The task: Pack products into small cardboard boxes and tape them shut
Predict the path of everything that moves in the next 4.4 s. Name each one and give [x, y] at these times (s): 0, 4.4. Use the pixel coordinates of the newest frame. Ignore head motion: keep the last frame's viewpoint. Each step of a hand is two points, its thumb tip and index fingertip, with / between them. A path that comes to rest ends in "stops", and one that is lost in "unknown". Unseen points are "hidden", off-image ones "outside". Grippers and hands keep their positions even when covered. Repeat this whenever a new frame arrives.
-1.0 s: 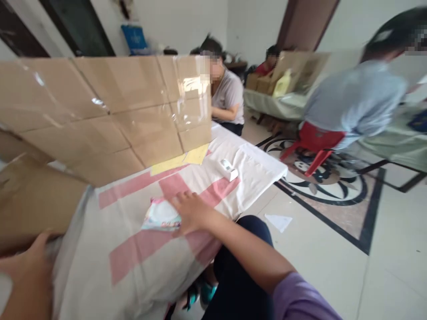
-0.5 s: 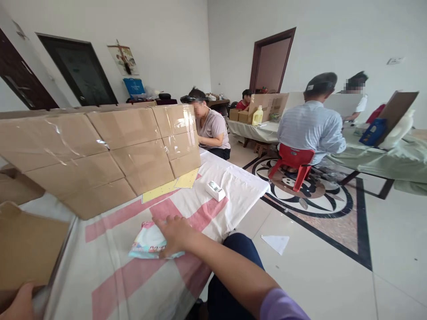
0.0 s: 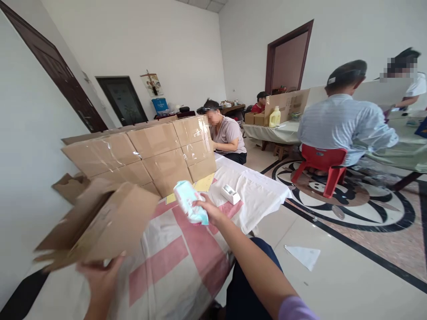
small cardboard box: [100, 222] [197, 218]
left hand: [135, 245]/[99, 238] [198, 214]/[192, 205]
right hand: [193, 205]/[198, 194] [237, 190]/[235, 189]

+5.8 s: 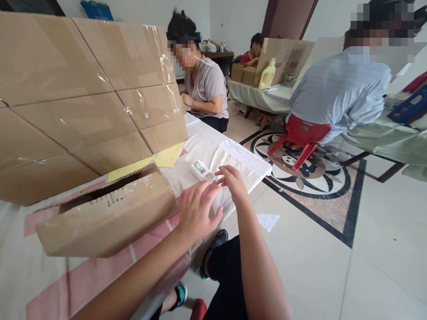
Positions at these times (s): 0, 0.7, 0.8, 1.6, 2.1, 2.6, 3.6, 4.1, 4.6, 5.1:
left hand: [213, 200]/[213, 182] [209, 180]/[199, 163] [208, 177]/[199, 163] [207, 182]/[200, 163] [210, 182]/[195, 161] [211, 184]/[200, 163] [212, 184]/[200, 163] stops
right hand: [221, 168]/[218, 169] [211, 159]/[217, 143] [203, 169]/[205, 154] [206, 167]/[209, 164] [203, 166]/[208, 160] [207, 170]/[211, 165] [210, 175]/[213, 172] [212, 175]/[216, 173] [213, 180]/[218, 177] [213, 183]/[218, 180]

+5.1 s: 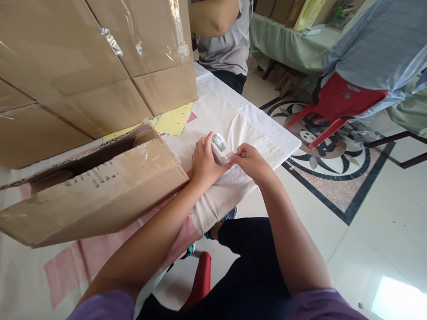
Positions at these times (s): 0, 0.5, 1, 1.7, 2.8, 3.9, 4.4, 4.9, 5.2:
right hand: [232, 159]/[239, 156] [231, 160]/[239, 158] [229, 159]/[241, 156] [229, 157]/[241, 157] [230, 153]/[243, 155] [235, 158]/[238, 167] [231, 158]/[240, 169] [232, 160]/[233, 165] [231, 163]/[233, 165]

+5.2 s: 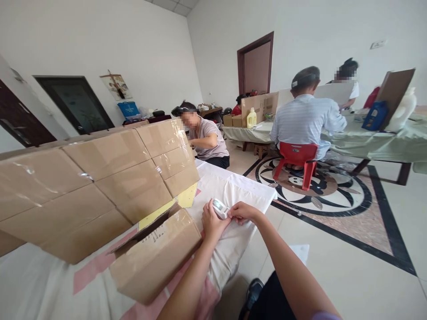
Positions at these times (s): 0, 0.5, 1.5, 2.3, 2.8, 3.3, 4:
strip of clear tape: hidden hidden outside [141, 243] [149, 239] stops
left hand: [229, 216]/[212, 200] [226, 220]/[213, 208] outside [113, 264]/[103, 279] [130, 257]/[120, 265] stops
right hand: [229, 218]/[230, 220] [225, 218]/[228, 221] outside [170, 227]/[167, 231] [168, 228]/[166, 230] stops

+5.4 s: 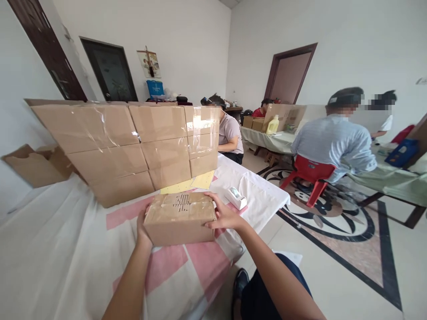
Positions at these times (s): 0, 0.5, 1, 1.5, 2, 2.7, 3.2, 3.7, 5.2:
small cardboard box: [180, 219] [174, 198] [187, 194] [240, 159] [243, 157] [231, 151] [229, 151] [229, 151] hidden
white tape dispenser: [236, 198] [236, 198] [236, 198] [236, 198] [236, 198] [236, 198] [244, 192] hidden hidden
small cardboard box: hidden [72, 177] [72, 177] [72, 177] [72, 177] [72, 177] [72, 177] [72, 177] [9, 182]
right hand: [206, 228]/[203, 193] [195, 197]/[196, 190] [218, 184]/[218, 170] [250, 170]/[255, 163] [242, 170]/[240, 168] [258, 172]/[255, 173] [253, 179]/[252, 182] unknown

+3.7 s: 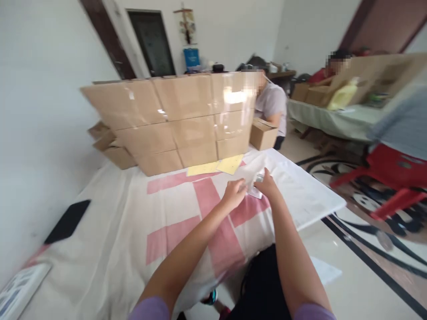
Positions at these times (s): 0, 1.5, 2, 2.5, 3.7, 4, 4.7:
small cardboard box: [117, 150] [89, 151] [74, 216] hidden [137, 236] [141, 236] [141, 222]
white printed product pouch: hidden [119, 155] [112, 237] [161, 158] hidden hidden hidden
left hand: [245, 187]/[247, 182] [79, 167]/[87, 165] [52, 238]/[69, 230] unknown

